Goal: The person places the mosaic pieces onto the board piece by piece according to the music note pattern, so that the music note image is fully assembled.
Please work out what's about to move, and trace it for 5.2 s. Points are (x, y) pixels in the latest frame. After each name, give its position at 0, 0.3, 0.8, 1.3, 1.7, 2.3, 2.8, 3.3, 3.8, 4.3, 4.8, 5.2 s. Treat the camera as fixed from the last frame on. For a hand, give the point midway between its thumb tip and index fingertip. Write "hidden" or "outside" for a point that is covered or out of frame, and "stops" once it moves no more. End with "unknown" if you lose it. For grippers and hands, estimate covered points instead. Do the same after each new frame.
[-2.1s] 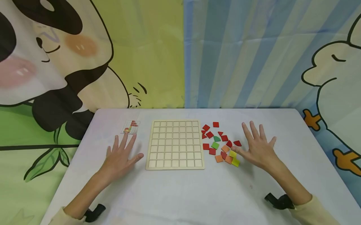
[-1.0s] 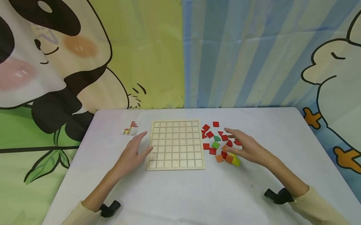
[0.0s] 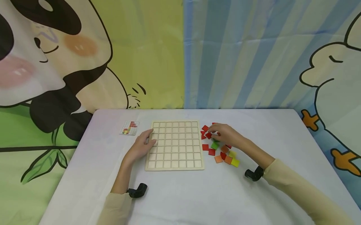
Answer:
red square tile: (209, 136) (208, 135) (208, 135) (205, 129) (176, 124) stops
right hand: (208, 136) (208, 139) (208, 139) (203, 133) (174, 125) (173, 127) (173, 128) (173, 126) (207, 130) (217, 134) (217, 128) (216, 129)

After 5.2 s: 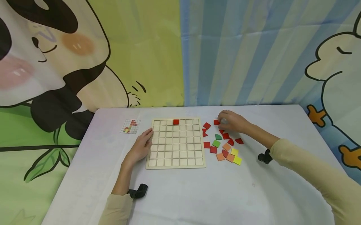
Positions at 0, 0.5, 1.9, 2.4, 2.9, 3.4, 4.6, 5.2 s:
red square tile: (217, 122) (216, 122) (175, 128) stops
red square tile: (207, 126) (207, 126) (207, 126) (207, 126) (207, 126) (207, 126) (204, 120) (175, 136)
right hand: (218, 127) (216, 125) (176, 132) (182, 130) (211, 132) (214, 136) (201, 123) (175, 138)

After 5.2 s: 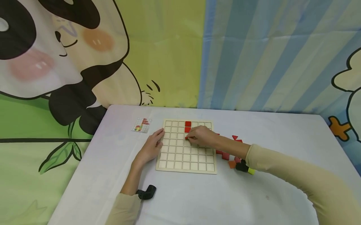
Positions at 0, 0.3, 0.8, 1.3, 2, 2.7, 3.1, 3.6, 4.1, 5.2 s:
red square tile: (226, 156) (226, 156) (226, 156) (226, 156) (226, 156) (226, 156) (226, 156) (225, 158) (224, 159) (195, 130)
right hand: (187, 140) (186, 140) (188, 141) (203, 142) (236, 144) (240, 153) (232, 161) (226, 167) (225, 167) (194, 133)

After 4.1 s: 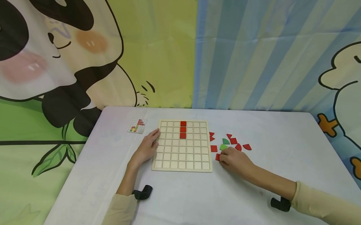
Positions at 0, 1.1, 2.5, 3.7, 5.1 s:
red square tile: (218, 157) (190, 130) stops
red square tile: (214, 149) (214, 149) (214, 149) (214, 148) (190, 136)
right hand: (220, 165) (189, 132) (218, 151) (215, 155) (191, 140)

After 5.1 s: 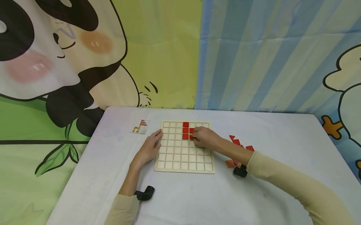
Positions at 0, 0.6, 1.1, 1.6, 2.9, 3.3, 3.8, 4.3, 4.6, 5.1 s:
red square tile: (236, 142) (236, 142) (236, 142) (236, 142) (236, 142) (229, 138) (201, 138) stops
right hand: (193, 141) (192, 142) (222, 148) (237, 154) (236, 147) (230, 143) (199, 141) (198, 141) (198, 142) (219, 145)

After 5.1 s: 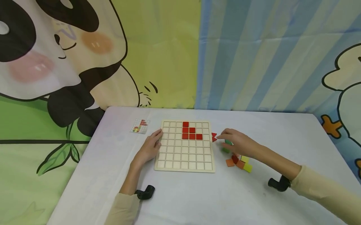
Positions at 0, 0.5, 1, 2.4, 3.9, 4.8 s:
red triangle tile: (232, 136) (232, 136) (231, 136) (192, 125) stops
red triangle tile: (214, 139) (214, 139) (214, 139) hidden (217, 143) (203, 133)
right hand: (218, 144) (239, 150) (232, 143) (190, 127) (216, 148) (201, 137)

